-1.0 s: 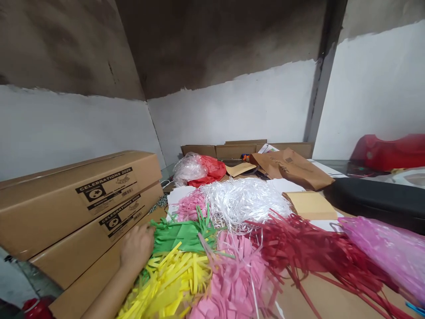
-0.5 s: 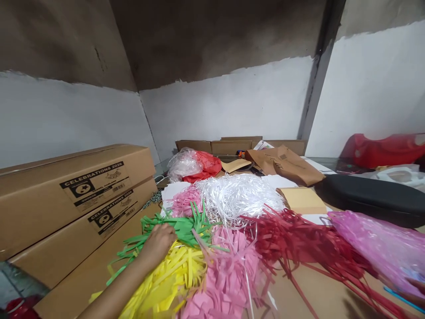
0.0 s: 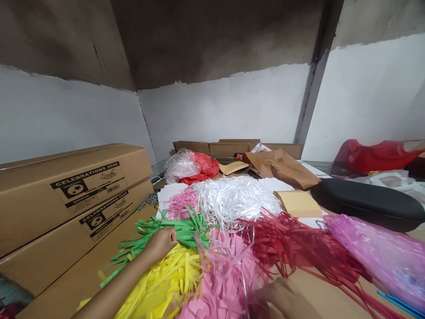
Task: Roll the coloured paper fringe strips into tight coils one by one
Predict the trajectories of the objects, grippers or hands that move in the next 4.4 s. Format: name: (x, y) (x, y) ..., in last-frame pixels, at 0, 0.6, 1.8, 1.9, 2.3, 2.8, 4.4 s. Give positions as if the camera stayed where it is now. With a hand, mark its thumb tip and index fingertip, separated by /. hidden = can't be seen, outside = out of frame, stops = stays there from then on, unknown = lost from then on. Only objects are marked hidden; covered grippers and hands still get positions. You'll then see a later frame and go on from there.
green paper fringe strip: hidden hidden hidden hidden (178, 229) (174, 231) outside
left hand: (178, 240)/(174, 241) (179, 235)/(176, 233) (180, 227)/(176, 237) (180, 227)/(176, 237) (179, 230)/(179, 230) (174, 220)/(180, 217) unknown
right hand: (251, 304)/(243, 302) (189, 235)/(190, 230) (184, 234)/(182, 222) (183, 234)/(180, 222) (184, 232)/(187, 233) (176, 248)/(179, 240) outside

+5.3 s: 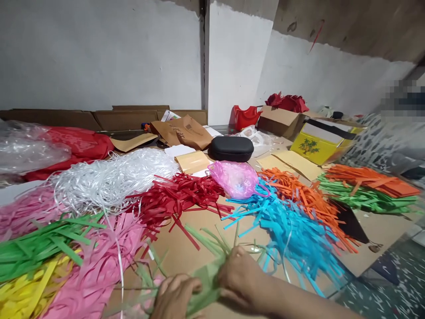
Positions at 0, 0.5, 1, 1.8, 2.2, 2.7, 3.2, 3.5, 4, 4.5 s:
green paper fringe strip: (207, 283) (207, 282) (206, 282) (202, 277) (202, 274) (203, 273) (208, 269) (206, 270) (204, 276) (205, 275)
right hand: (219, 296)/(216, 294) (218, 271)/(220, 274) (217, 269)/(218, 269) (213, 279)/(211, 277) (218, 264)/(220, 265) (218, 265)/(220, 260) (218, 263)/(216, 261) (218, 262)/(214, 259) (218, 270)/(216, 269) (222, 260)/(225, 263)

